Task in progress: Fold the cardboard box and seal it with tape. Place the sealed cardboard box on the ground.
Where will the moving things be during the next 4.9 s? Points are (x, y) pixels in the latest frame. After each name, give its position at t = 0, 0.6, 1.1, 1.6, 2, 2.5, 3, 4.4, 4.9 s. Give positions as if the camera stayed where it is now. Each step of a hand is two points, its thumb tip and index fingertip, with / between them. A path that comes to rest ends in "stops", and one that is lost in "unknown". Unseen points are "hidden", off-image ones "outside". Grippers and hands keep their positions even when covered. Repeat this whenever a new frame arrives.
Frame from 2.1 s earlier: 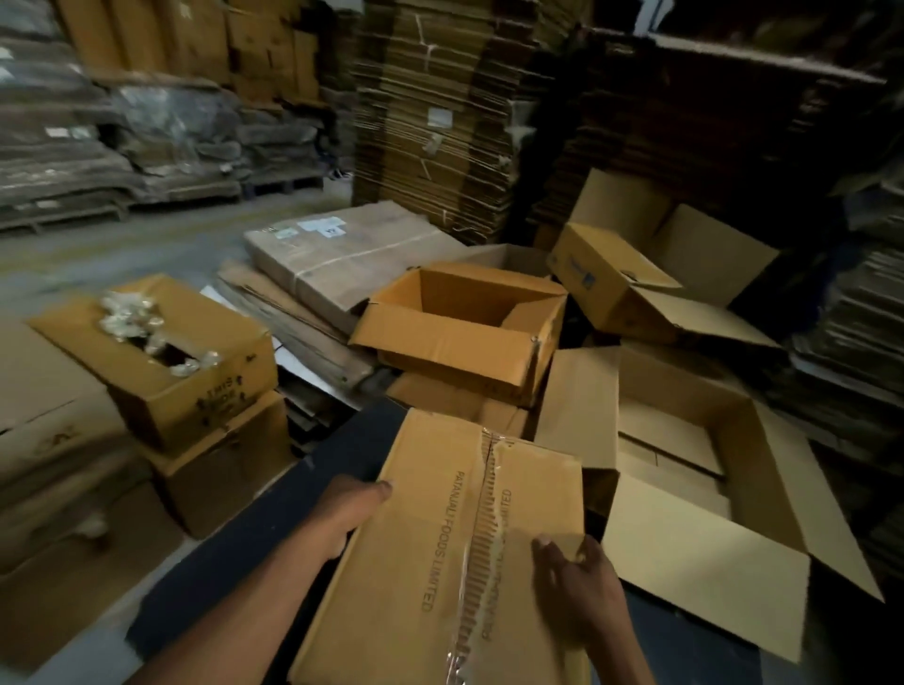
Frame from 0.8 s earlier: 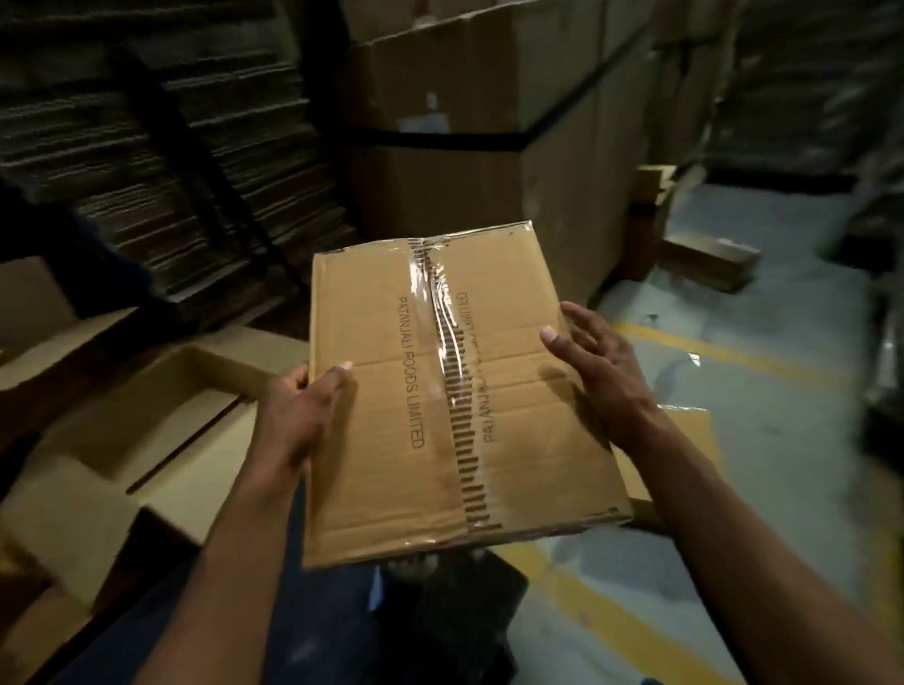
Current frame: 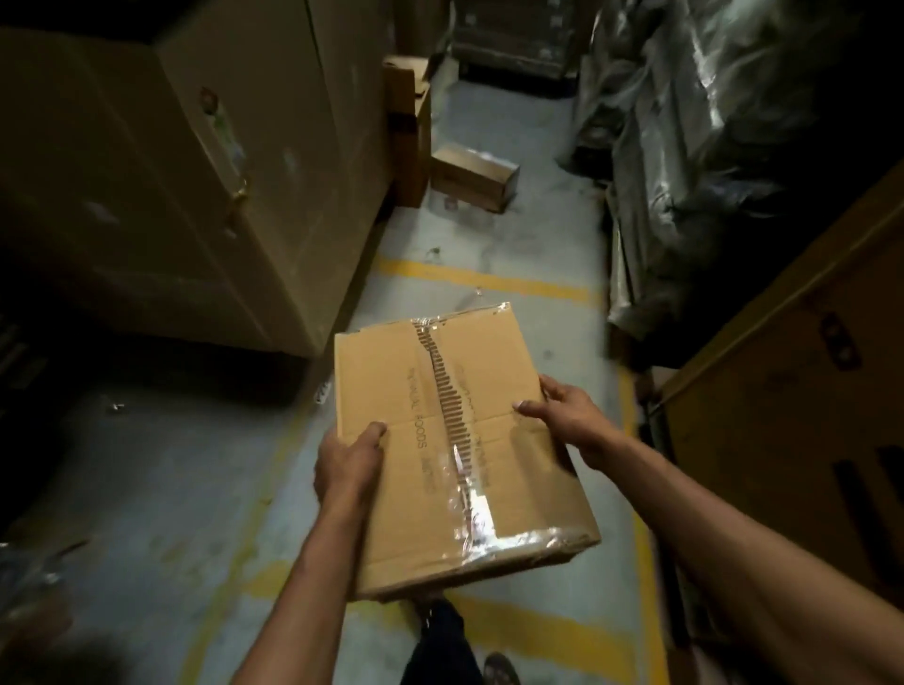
taped cardboard box with Patanjali print: (452, 445) (476, 398) (468, 407) (477, 405) (471, 404) (471, 404) (471, 404) hidden hidden
left hand: (380, 414)/(364, 427) (444, 376)/(428, 378) (453, 404)/(420, 390) (452, 412)/(424, 400) (448, 424)/(442, 428) (425, 566)/(418, 556) outside unknown
right hand: (513, 407)/(516, 384) (510, 375)/(518, 366) (497, 400)/(513, 379) (522, 409)/(534, 391) (523, 400)/(523, 398) (478, 450)/(470, 440) outside outside unknown

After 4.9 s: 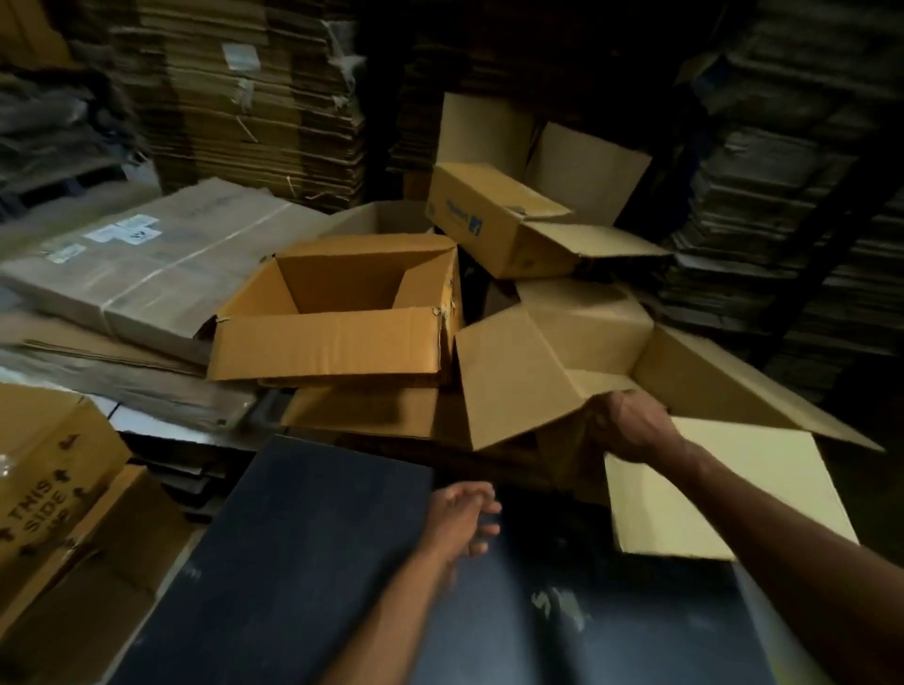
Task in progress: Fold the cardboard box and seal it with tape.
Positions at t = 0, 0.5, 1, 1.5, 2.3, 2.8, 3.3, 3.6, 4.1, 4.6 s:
wide yellow-brown cardboard box with barcode: (636, 395) (584, 539) (543, 594) (453, 594) (455, 600) (456, 600) (439, 601) (439, 629) (437, 644) (445, 619)
left hand: (481, 492)/(493, 492) (457, 678)/outside outside (138, 563)/(157, 567) (276, 667)/(246, 624) (382, 623)/(376, 499) (384, 637)/(369, 507) (374, 663)/(363, 514) (361, 661)/(304, 511) (376, 647)/(366, 533)
right hand: (590, 418)/(594, 414) (484, 672)/(497, 651) outside outside (468, 667)/(447, 633) (673, 440)/(616, 451) (715, 474)/(633, 460) (622, 479)/(619, 475) (616, 608)/(596, 549) outside/(495, 639)

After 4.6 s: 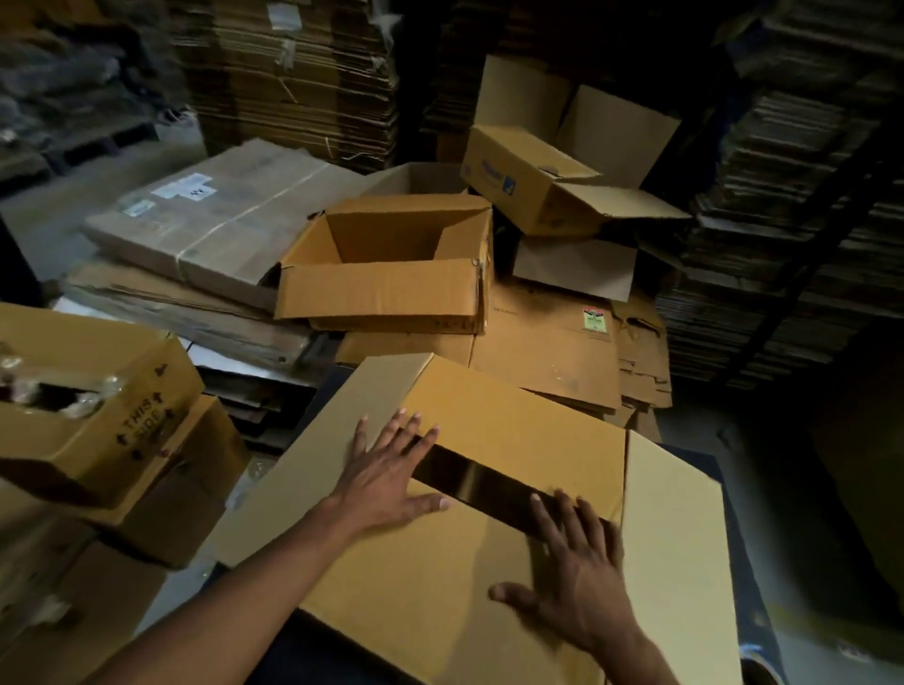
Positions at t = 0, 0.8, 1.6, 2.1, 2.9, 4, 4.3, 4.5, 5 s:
wide yellow-brown cardboard box with barcode: (487, 501) (469, 488) (512, 515) (475, 521) (495, 520) (437, 476) (436, 493) (432, 518) (478, 575)
left hand: (449, 494)/(436, 422) (285, 444)/(276, 461) (496, 519)/(467, 447) (428, 480)/(434, 432) (497, 494)/(452, 459) (433, 502)/(419, 458) (424, 496)/(417, 458) (455, 540)/(424, 468) (514, 617)/(488, 538)
right hand: (498, 583)/(536, 491) (391, 496)/(421, 442) (527, 495)/(537, 478) (573, 552)/(577, 483) (821, 620)/(727, 585) (529, 464)/(594, 418) (563, 517)/(617, 531) (560, 619)/(617, 665) (627, 649)/(673, 662)

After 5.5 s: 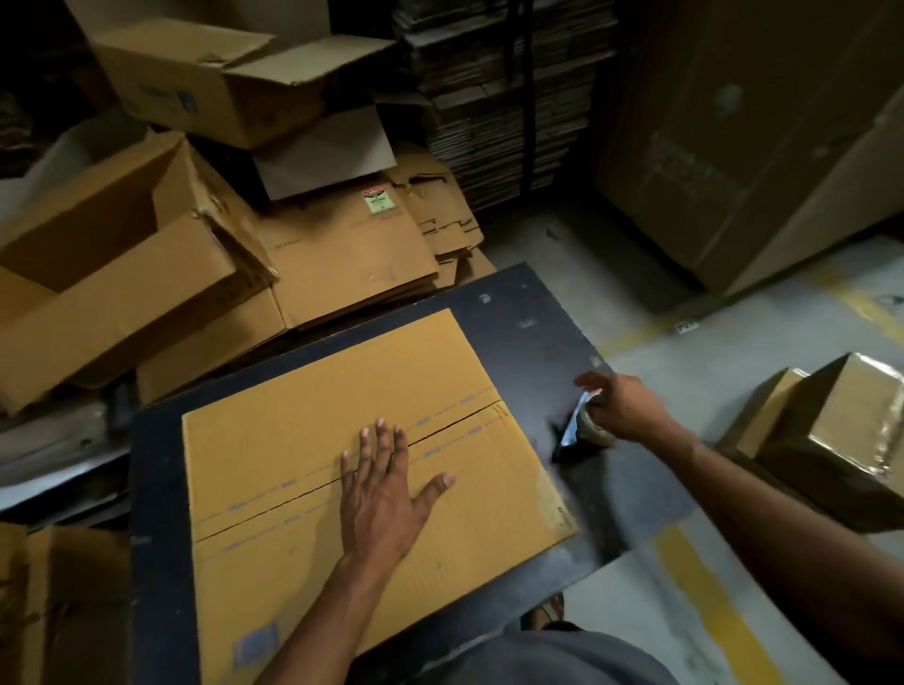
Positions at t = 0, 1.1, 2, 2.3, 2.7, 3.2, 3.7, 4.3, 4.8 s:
wide yellow-brown cardboard box with barcode: (367, 494) (446, 465) (416, 469) (416, 466) (416, 466) (416, 466) (416, 466) (420, 462) (406, 471)
blue tape dispenser with tape roll: (588, 424) (461, 380) (336, 466) (288, 505) (274, 512) (285, 509) (276, 523) stops
left hand: (447, 475)/(393, 424) (481, 478)/(421, 428) (324, 521)/(295, 477) (212, 483)/(294, 476) (249, 495)/(283, 496) (237, 538)/(250, 531) (243, 548)/(257, 541) (279, 545)/(290, 540) (349, 553)/(270, 513)
right hand: (591, 409)/(577, 386) (467, 383)/(441, 333) (371, 475)/(351, 426) (352, 500)/(321, 449) (316, 521)/(306, 461) (334, 499)/(286, 443) (326, 497)/(267, 456) (339, 503)/(276, 459) (334, 500)/(272, 500)

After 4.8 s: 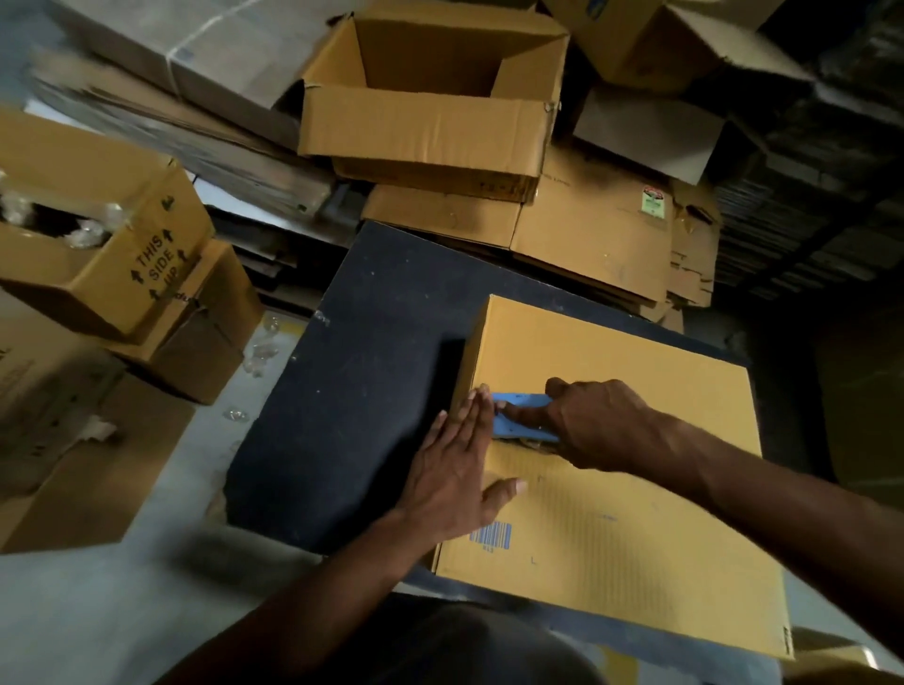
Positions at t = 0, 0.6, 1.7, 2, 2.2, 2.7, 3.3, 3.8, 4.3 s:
wide yellow-brown cardboard box with barcode: (607, 459) (633, 473) (562, 450) (555, 453) (560, 456) (555, 459) (553, 457) (567, 458) (581, 479)
blue tape dispenser with tape roll: (525, 419) (644, 460) (612, 466) (670, 486) (685, 490) (672, 491) (735, 523) (768, 536) (854, 587)
left hand: (522, 479)/(484, 396) (525, 483)/(497, 401) (493, 459)/(485, 383) (490, 460)/(480, 379) (491, 459)/(481, 379) (561, 505)/(533, 403) (593, 531)/(571, 427) (732, 598)/(644, 470) (705, 581)/(638, 468)
right hand: (543, 432)/(497, 389) (658, 464)/(606, 418) (607, 474)/(556, 417) (660, 494)/(609, 428) (670, 494)/(620, 427) (639, 484)/(612, 435) (693, 504)/(661, 455) (734, 544)/(695, 482) (780, 565)/(729, 498)

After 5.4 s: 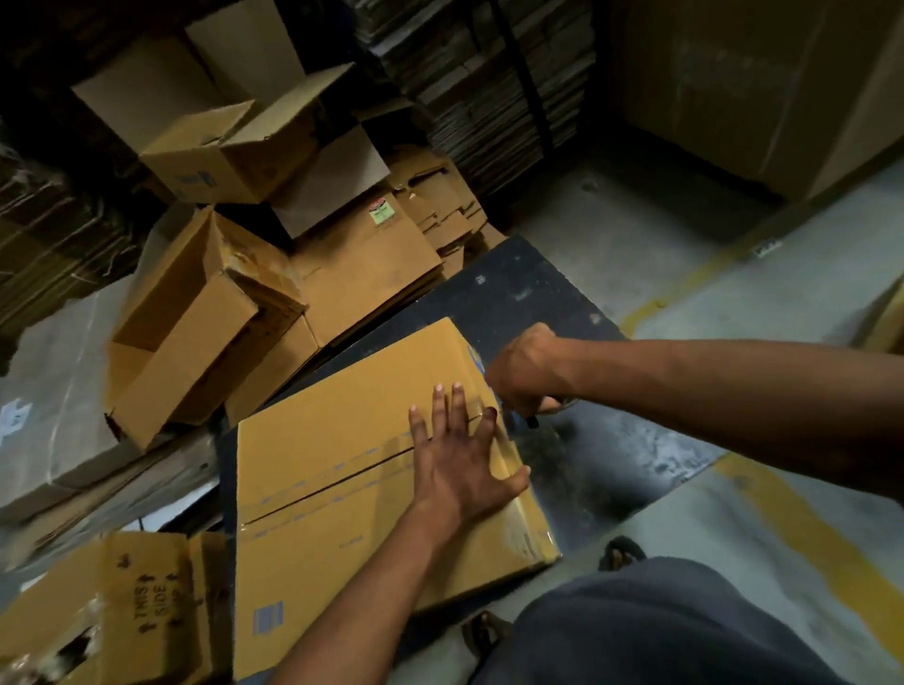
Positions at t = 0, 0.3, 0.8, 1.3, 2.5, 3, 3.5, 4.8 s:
wide yellow-brown cardboard box with barcode: (381, 487) (389, 481) (399, 470) (413, 465) (365, 483) (285, 500) (302, 495) (389, 483)
blue tape dispenser with tape roll: (544, 405) (520, 418) (600, 417) (602, 402) stops
left hand: (526, 469)/(488, 407) (531, 466)/(485, 416) (534, 466)/(495, 423) (522, 432)/(502, 391) (449, 428)/(421, 401) (177, 550)/(180, 549) (200, 527)/(251, 560) (345, 482)/(335, 453)
right hand: (542, 415)/(537, 406) (533, 415)/(535, 397) (585, 415)/(572, 403) (585, 386)/(582, 387) (473, 378)/(453, 355) (216, 504)/(208, 493) (216, 497)/(227, 468) (372, 394)/(395, 338)

